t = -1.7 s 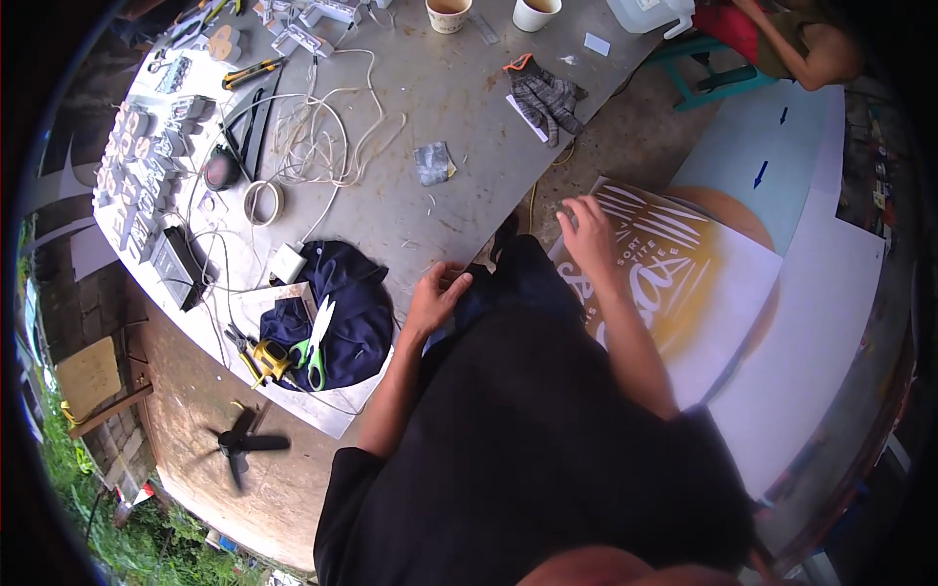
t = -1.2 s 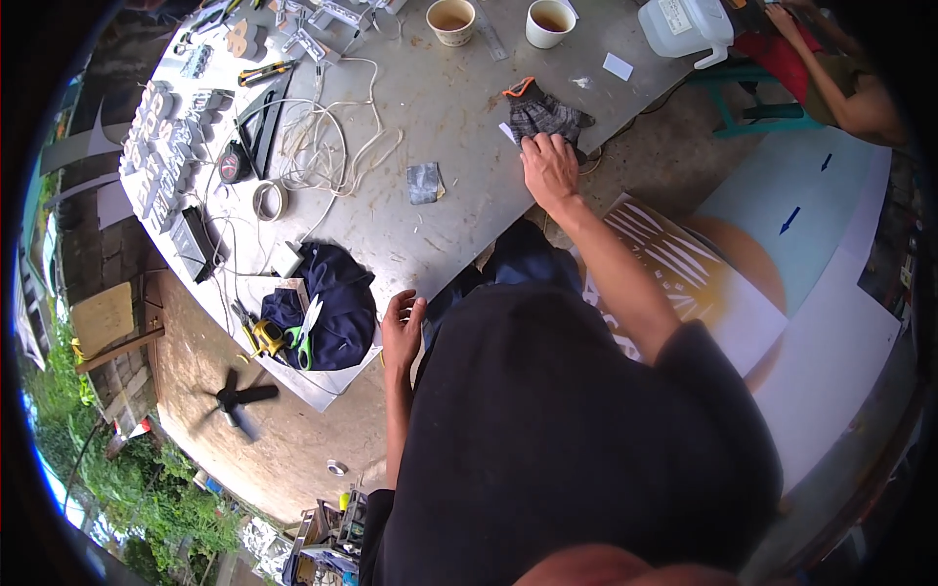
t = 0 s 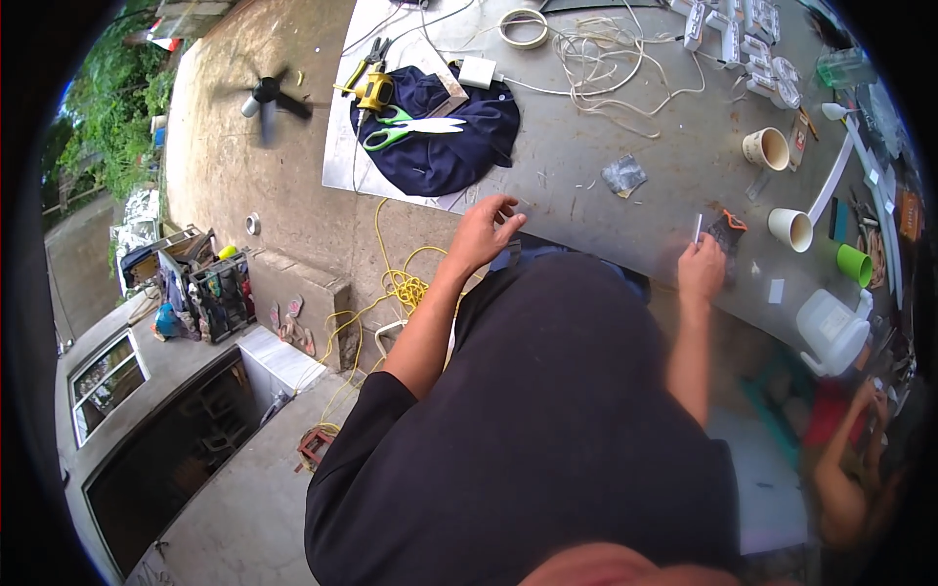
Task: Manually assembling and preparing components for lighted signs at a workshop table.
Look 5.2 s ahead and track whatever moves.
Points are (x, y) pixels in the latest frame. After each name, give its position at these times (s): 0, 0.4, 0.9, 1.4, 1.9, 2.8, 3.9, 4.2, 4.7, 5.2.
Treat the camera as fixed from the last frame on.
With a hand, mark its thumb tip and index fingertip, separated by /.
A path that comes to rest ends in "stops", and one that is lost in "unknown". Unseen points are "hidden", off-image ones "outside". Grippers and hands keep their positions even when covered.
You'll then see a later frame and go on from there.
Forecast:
narrow white plastic strip: (698, 231) (656, 210) (612, 186) (531, 176) stops
left hand: (523, 221)/(515, 204) (519, 201)/(514, 189) (486, 209)/(484, 196) (484, 207)/(481, 195) (495, 208)/(494, 194) (509, 204)/(507, 185) (497, 218)/(489, 179) (497, 218)/(487, 181) (502, 213)/(493, 182) (512, 213)/(510, 184)
right hand: (694, 243)/(702, 236) (665, 223)/(666, 215) (616, 202)/(620, 194) (538, 190)/(541, 180) (621, 208)/(631, 205) (667, 212)/(679, 208) (656, 207)/(679, 188) (651, 206)/(674, 180) (658, 208)/(683, 179) (668, 223)/(699, 176)

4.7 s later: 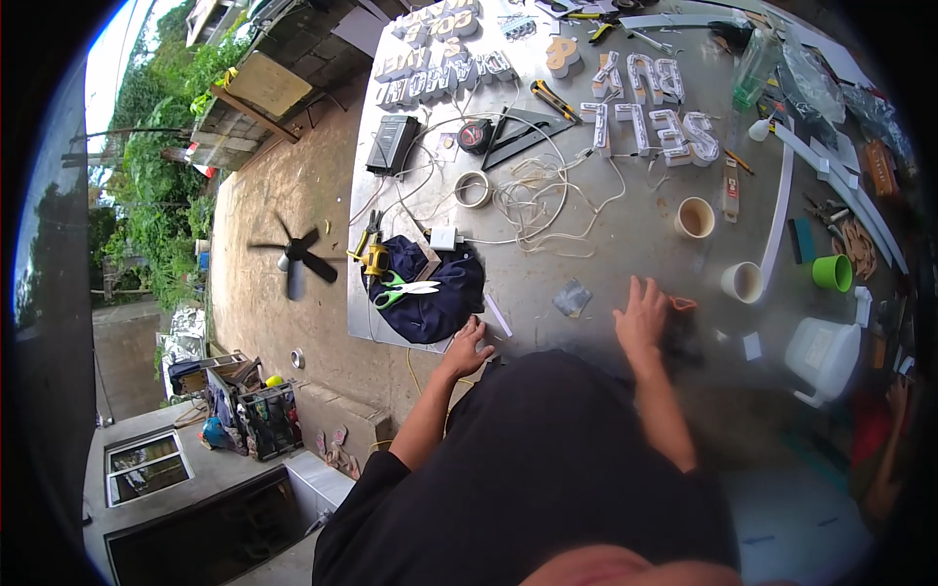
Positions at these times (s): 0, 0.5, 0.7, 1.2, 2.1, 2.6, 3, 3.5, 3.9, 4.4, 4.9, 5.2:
left hand: (491, 348)/(482, 323) (498, 347)/(495, 323) (506, 350)/(501, 324) (524, 354)/(507, 323) (518, 347)/(508, 326) (522, 345)/(512, 327) (527, 346)/(513, 330) (526, 346)/(514, 328) (529, 352)/(518, 338) (523, 349)/(509, 325) (508, 347)/(498, 323) (499, 352)/(491, 321)
right hand: (619, 313)/(635, 278) (633, 322)/(650, 270) (640, 326)/(658, 274) (639, 325)/(656, 271) (637, 325)/(653, 273) (638, 327)/(655, 276) (643, 327)/(659, 275) (643, 324)/(661, 271) (640, 333)/(662, 281) (641, 324)/(659, 271) (633, 319)/(649, 270) (628, 301)/(639, 268)

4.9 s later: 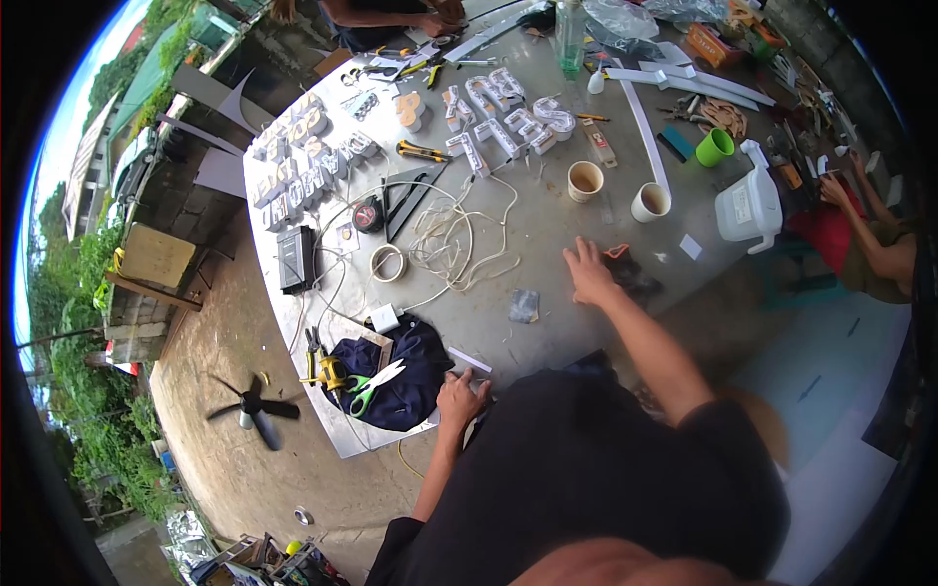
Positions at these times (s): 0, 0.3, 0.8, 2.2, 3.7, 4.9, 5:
left hand: (490, 385)/(469, 371) (486, 395)/(462, 374) (480, 397)/(454, 378) stops
right hand: (580, 295)/(568, 248) (566, 283)/(559, 251) (555, 281)/(553, 255) stops

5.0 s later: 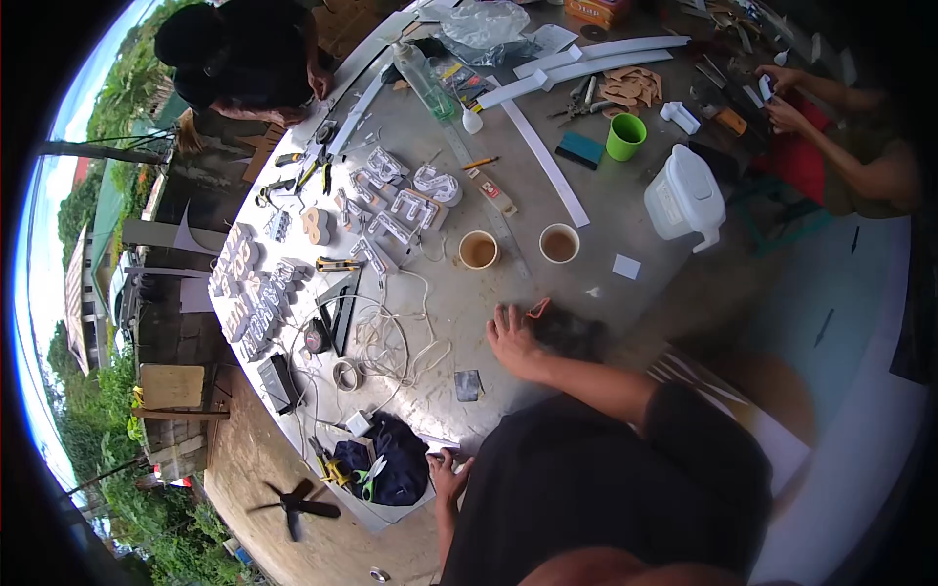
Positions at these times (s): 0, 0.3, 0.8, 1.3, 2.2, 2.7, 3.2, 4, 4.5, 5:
gray sandpaper square: (467, 385) (467, 385) (467, 385) (467, 385) (467, 385) (467, 385) (467, 385) (467, 383) (465, 390) (395, 376)
left hand: (475, 460)/(446, 447) (475, 456)/(447, 445) (477, 456)/(447, 443) (484, 457)/(452, 442) (489, 464)/(452, 446) (477, 451)/(451, 439) (479, 424)/(462, 413) (483, 394)/(465, 375) (470, 395)/(459, 384) (389, 374)/(375, 371)
right hand: (500, 344)/(493, 321) (504, 343)/(495, 320) (509, 351)/(498, 324) (545, 347)/(550, 310) (516, 366)/(511, 334) (513, 364)/(513, 334) (512, 366)/(511, 335) (512, 367)/(512, 335) (507, 369)/(508, 337) (506, 371)/(507, 337)

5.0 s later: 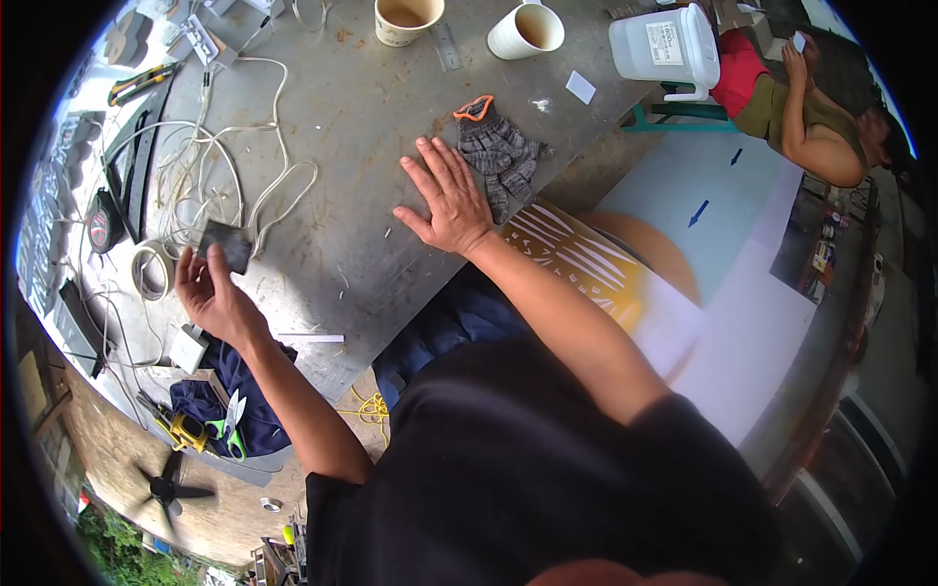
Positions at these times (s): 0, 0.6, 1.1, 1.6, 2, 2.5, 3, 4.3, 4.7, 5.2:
small white card: (580, 86) (580, 86) (580, 86) (576, 94) (548, 136) (428, 264) (394, 267) (437, 192) (399, 106) (336, 97)
tangled white wire: (234, 183) (234, 183) (234, 183) (234, 183) (234, 183) (234, 183) (234, 183) (234, 183) (234, 183) (216, 158)
left hand: (217, 244)/(194, 246) (295, 232)/(276, 234) (289, 220)/(233, 224) (302, 214)/(241, 216) (292, 215)/(235, 216) (286, 212)/(233, 214) (282, 210)/(230, 211) (313, 205)/(263, 203) (315, 196)/(275, 175) (265, 176)/(258, 179)
right hand: (400, 210)/(407, 157) (395, 213)/(403, 158) (547, 120)/(571, 97) (574, 100)/(587, 86) (556, 139)/(552, 116) (426, 259)/(405, 256) (389, 264)/(404, 283) (434, 193)/(430, 174) (402, 111)/(399, 83) (348, 112)/(342, 98)

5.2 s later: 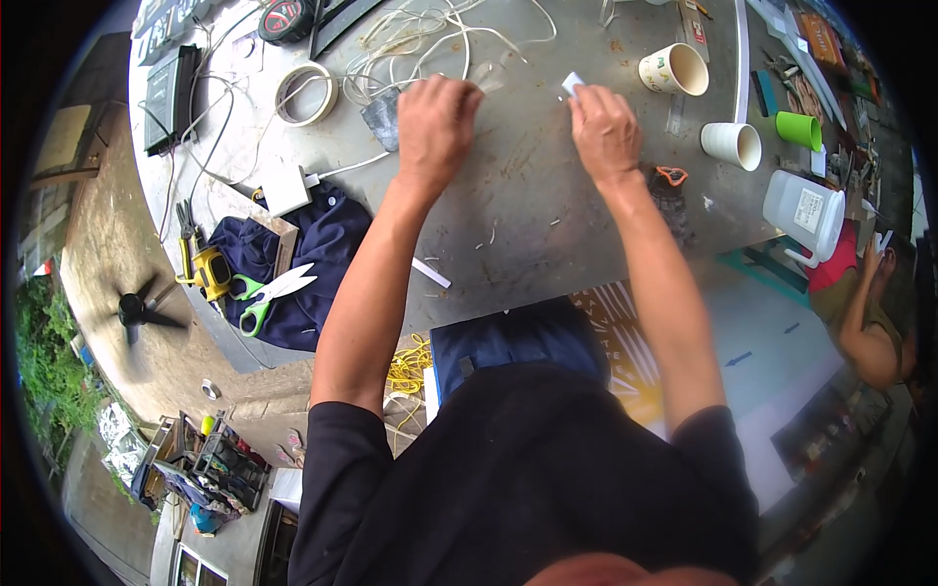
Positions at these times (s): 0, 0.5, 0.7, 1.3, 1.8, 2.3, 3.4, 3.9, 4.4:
narrow white plastic strip: (425, 270) (425, 270) (425, 270) (425, 270) (425, 270) (425, 270) (406, 268) (396, 374) (380, 377)
small white card: (573, 85) (590, 50) (515, 118) (487, 77) (458, 125) (418, 173) (577, 241) (587, 254) (569, 128)
tangled white wire: (432, 51) (430, 36) (418, 34) (411, 41) (420, 55) (453, 103) stops
left hand: (480, 99)/(470, 96) (410, 44)/(411, 50) (403, 43)/(406, 52) (399, 40)/(402, 45) (407, 41)/(409, 58) (372, 173)/(355, 168) (399, 261)/(391, 273) (384, 369)/(394, 382) (371, 373)/(377, 383)
right hand: (573, 103)/(576, 89) (589, 62)/(592, 56) (531, 125)/(529, 119) (503, 92)/(499, 86) (475, 140)/(471, 133) (445, 181)/(437, 173) (572, 255)/(580, 246) (580, 264)/(588, 254) (561, 134)/(570, 129)

